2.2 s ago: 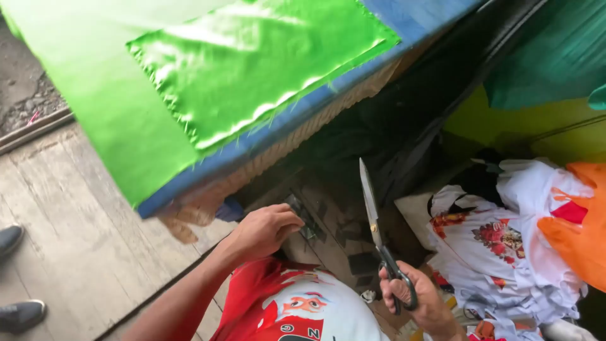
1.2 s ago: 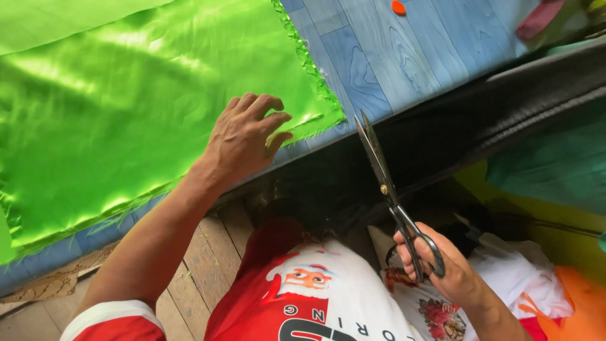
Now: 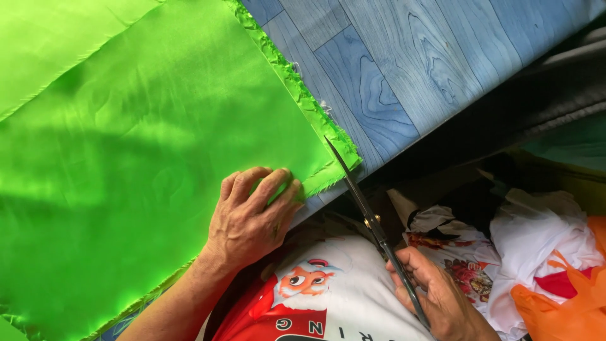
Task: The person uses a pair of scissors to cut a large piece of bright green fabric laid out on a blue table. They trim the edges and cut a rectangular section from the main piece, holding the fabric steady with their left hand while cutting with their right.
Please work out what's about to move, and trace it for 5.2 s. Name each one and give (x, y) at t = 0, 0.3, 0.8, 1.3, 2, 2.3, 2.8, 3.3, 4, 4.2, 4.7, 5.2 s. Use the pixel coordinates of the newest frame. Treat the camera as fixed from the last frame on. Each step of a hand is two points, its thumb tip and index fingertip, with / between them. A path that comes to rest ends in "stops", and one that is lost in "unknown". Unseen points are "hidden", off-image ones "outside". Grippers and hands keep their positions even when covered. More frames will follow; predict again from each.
black tailor's scissors: (372, 222) (373, 224) (365, 205) (359, 199) (351, 184) (352, 184) (341, 167) (335, 155) (331, 148) (324, 141) (321, 135) (314, 121)
left hand: (298, 195)/(298, 188) (299, 193)/(299, 185) (298, 192)/(298, 184) (294, 191)/(297, 184) (300, 209)/(294, 181) (296, 202)/(294, 182) (290, 190)/(295, 179) (293, 189)/(295, 178) (291, 188)/(292, 178) (286, 186)/(291, 177) (281, 186)/(292, 180) (279, 188)/(295, 181)
right hand: (399, 283)/(388, 272) (398, 290)/(395, 277) (386, 269)/(386, 258) (381, 262)/(378, 251) (370, 247)/(370, 237) (369, 245)/(375, 240) (356, 227)/(359, 218) (350, 218)/(353, 208) (346, 212)/(353, 205) (338, 202)/(347, 201) (333, 197)/(343, 196) (325, 186)/(336, 183)

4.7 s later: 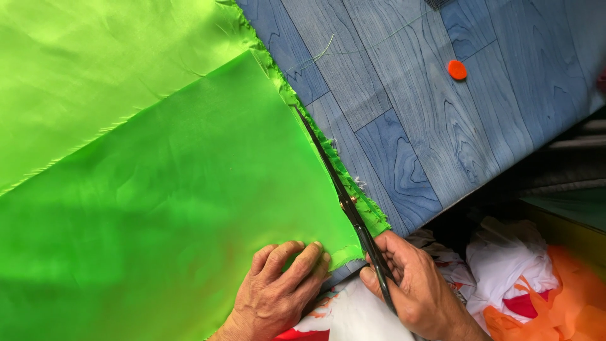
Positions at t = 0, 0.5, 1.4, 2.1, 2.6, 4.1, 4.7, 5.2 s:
black tailor's scissors: (347, 204) (342, 189) (336, 175) (329, 163) (366, 199) (327, 165) (317, 152) (318, 151)
right hand: (362, 273)/(370, 270) (356, 262)/(363, 256) (352, 246)/(362, 246) (343, 235)/(358, 236) (386, 272)/(382, 264) (346, 237)/(364, 239) (336, 225)/(348, 226) (339, 222)/(346, 230)

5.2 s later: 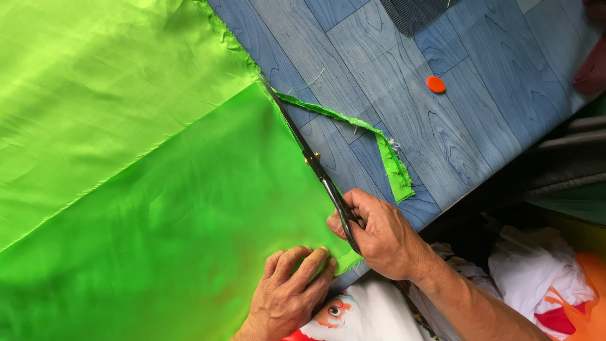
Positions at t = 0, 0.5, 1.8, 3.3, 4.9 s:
black tailor's scissors: (312, 159) (314, 163) (307, 148) (408, 214) hidden
frayed green fabric strip: (372, 129) (372, 129) (372, 129) (421, 176) (383, 334)
left hand: (321, 271)/(331, 264) (321, 271)/(330, 265) (321, 267)/(332, 264) (353, 288)/(358, 278) outside
right hand: (336, 222)/(343, 229) (332, 226)/(346, 229) (323, 210)/(344, 217) (407, 262)/(402, 276) unknown

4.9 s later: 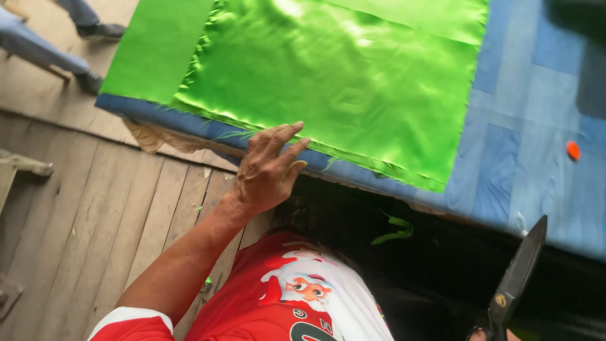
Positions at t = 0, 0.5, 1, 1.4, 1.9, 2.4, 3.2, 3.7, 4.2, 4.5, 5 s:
black tailor's scissors: hidden (483, 219) (524, 221) (568, 223) (558, 223) (527, 213) (553, 214) (554, 140) (547, 135) (563, 136) (560, 135)
rectangular green satin piece: (331, 85) (331, 85) (331, 85) (331, 85) (331, 85) (331, 85) (331, 85) (331, 85) (336, 93) (327, 86) (344, 76)
left hand: (306, 162)/(310, 141) (269, 152)/(274, 144) (405, 194)/(403, 203) (429, 191)/(429, 196) (428, 189)/(432, 192) (427, 186)/(432, 192) (443, 179)/(432, 194) (283, 88)/(266, 60) (210, 38)/(196, 39) (204, 40)/(192, 45) (192, 37)/(182, 44)

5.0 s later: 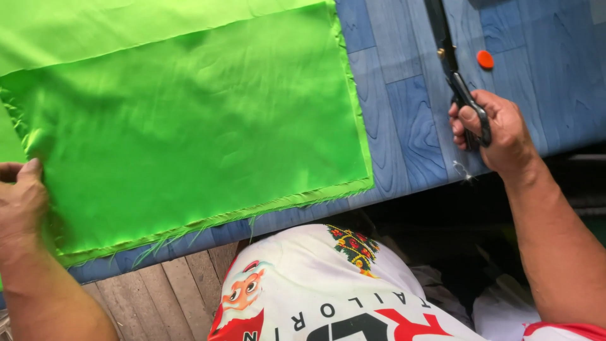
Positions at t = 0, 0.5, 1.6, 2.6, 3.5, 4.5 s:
black tailor's scissors: (446, 57) (456, 158) (432, 253) (480, 158) (441, 152) (436, 150)
rectangular green satin piece: (194, 128) (264, 122) stops
right hand: (461, 106)/(451, 115) (477, 226)/(451, 220) (463, 320)/(451, 316) (556, 166)/(554, 173) (495, 152)/(517, 148) (493, 155)/(514, 137)

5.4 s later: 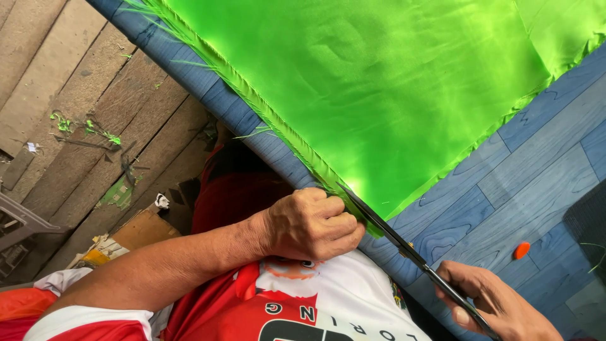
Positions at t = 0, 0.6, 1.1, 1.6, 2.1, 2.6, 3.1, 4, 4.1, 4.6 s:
black tailor's scissors: (408, 249) (398, 240) (386, 230) (379, 216) (367, 202) (353, 192) (338, 177) (305, 141) (296, 133) (286, 121)
long frayed green fabric strip: (327, 182) (324, 181) (323, 180) (334, 190) (330, 184) (324, 180) (319, 171) (313, 161) (312, 158) (313, 152)
left hand: (360, 223)/(353, 230) (358, 219)/(348, 228) (359, 222)/(342, 232) (355, 226)/(338, 238) (356, 228)/(339, 237) (353, 225)/(338, 237) (355, 227)/(339, 240) (354, 232)/(341, 244) (354, 236)/(343, 244) (358, 240)/(348, 243)
right hand: (450, 307)/(458, 306) (433, 296)/(446, 298) (418, 282)/(429, 284) (415, 272)/(409, 258) (397, 260)/(403, 259) (386, 251)/(390, 250) (367, 233)/(379, 233) (330, 199)/(349, 200) (321, 191)/(339, 192) (308, 177)/(334, 182)

